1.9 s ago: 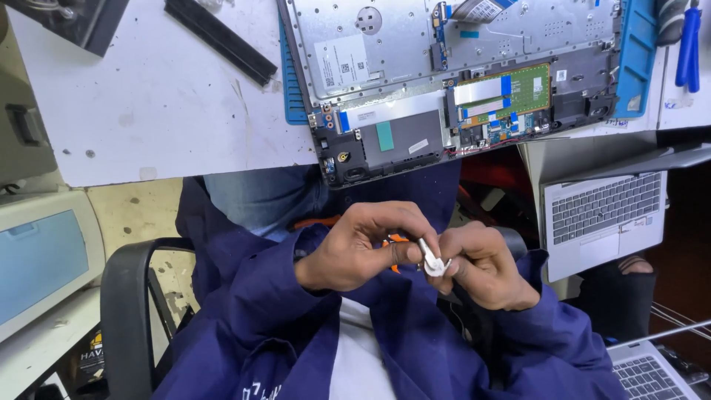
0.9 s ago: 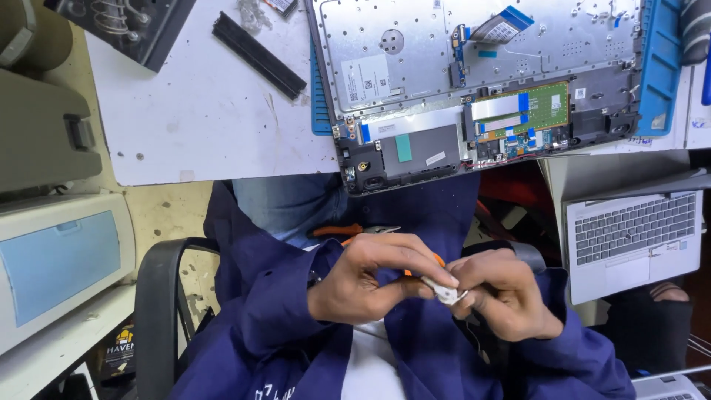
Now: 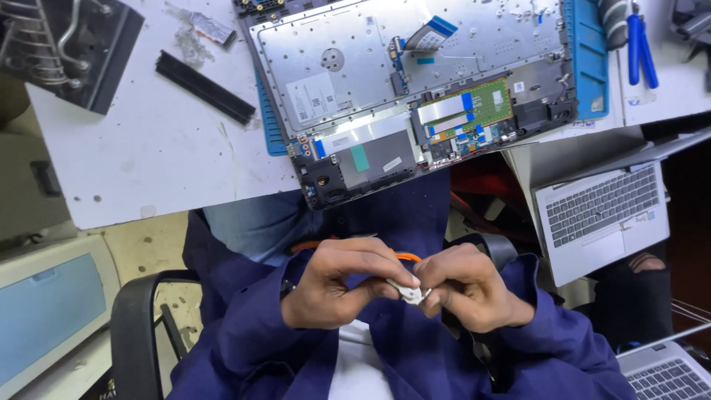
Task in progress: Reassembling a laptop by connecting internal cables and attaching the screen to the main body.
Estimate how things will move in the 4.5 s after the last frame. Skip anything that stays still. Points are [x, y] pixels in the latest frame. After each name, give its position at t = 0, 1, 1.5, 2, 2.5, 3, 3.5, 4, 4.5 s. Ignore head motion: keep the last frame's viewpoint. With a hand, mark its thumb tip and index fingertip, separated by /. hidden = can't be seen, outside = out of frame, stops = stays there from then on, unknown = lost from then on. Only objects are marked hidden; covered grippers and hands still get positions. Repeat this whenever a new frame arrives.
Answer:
small metal laptop hinge: [410, 293] [398, 309] [444, 276] [461, 183] [503, 219] [570, 210] [455, 97] [590, 48] [577, 80]
laptop body with exposed metal keyboard plate: [411, 78] [411, 78] [411, 78] [429, 72] [444, 117] [434, 244] [418, 208] [382, 195] [384, 173]
left hand: [402, 291]/[412, 282] [385, 311]/[396, 297] [427, 284]/[434, 262] outside [412, 7]/[401, 13] [391, 366]/[404, 278] [450, 282]/[459, 334] [416, 268]/[434, 317] [419, 241]/[432, 289]
right hand: [424, 292]/[426, 303] [406, 311]/[408, 323] [454, 290]/[445, 275] [480, 190]/[480, 199] [523, 234]/[511, 232] [605, 212]/[599, 226] [454, 88]/[477, 115] [607, 26]/[613, 50] [553, 97]/[578, 62]

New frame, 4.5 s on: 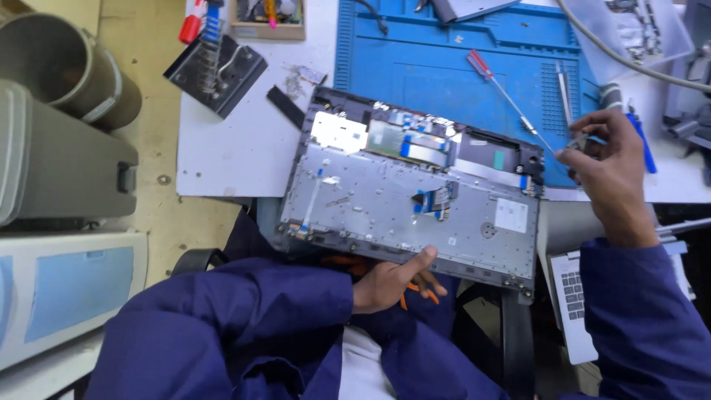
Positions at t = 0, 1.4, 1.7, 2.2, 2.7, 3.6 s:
small metal laptop hinge: [578, 144] [540, 211] [429, 266] [320, 213] stops
laptop body with exposed metal keyboard plate: [413, 189] [427, 176] [436, 175] stops
left hand: [435, 248]/[440, 297] [458, 264]/[453, 273] [386, 288]/[375, 295] [328, 234]/[321, 191] [334, 230]/[327, 192] [323, 226]/[320, 206]
right hand: [558, 155]/[577, 130] [520, 233]/[520, 207] [434, 273]/[414, 246] [341, 201]/[339, 194] [407, 319]/[406, 305] outside

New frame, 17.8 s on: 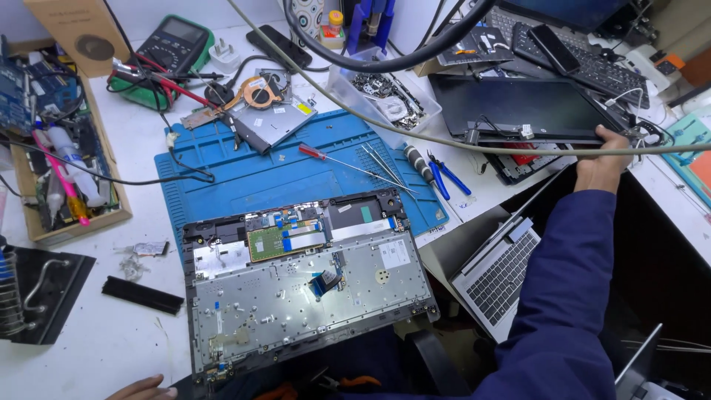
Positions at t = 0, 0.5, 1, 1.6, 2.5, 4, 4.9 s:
small metal laptop hinge: [216, 370] [216, 370] [216, 370] hidden hidden [202, 371] outside
black HP laptop screen assembly: [522, 108] [480, 161] [413, 244] [293, 281] [280, 284] [325, 223] [312, 254]

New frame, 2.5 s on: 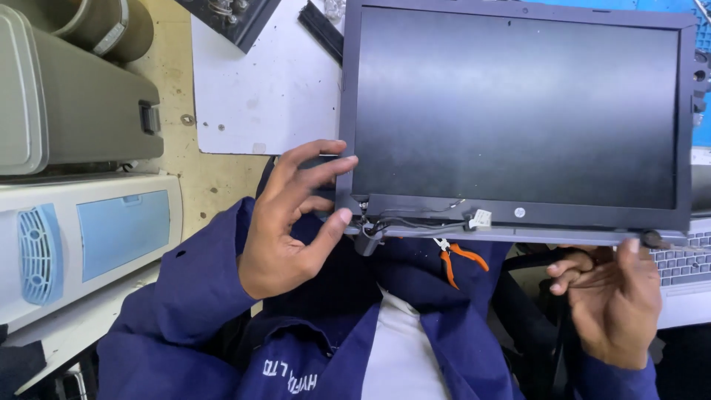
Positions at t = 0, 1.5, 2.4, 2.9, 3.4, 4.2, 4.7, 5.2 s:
small metal laptop hinge: hidden [387, 169] [369, 252] hidden hidden hidden [386, 251] [386, 251]
black HP laptop screen assembly: [518, 120] [579, 71] [520, 108] [513, 110] [524, 92] [520, 99] [511, 109] [510, 117]
left hand: [346, 208]/[352, 165] [401, 182]/[387, 137] [349, 271]/[353, 271] [438, 244]/[433, 244] [479, 179]/[486, 178] [494, 200]/[508, 178] outside/[525, 8] outside
right hand: [630, 240]/[600, 262] [649, 227]/[658, 234] [581, 235]/[579, 245] [556, 253]/[542, 273] [642, 254]/[651, 253] [570, 236]/[597, 216] [574, 225]/[599, 217] [574, 226]/[599, 219]

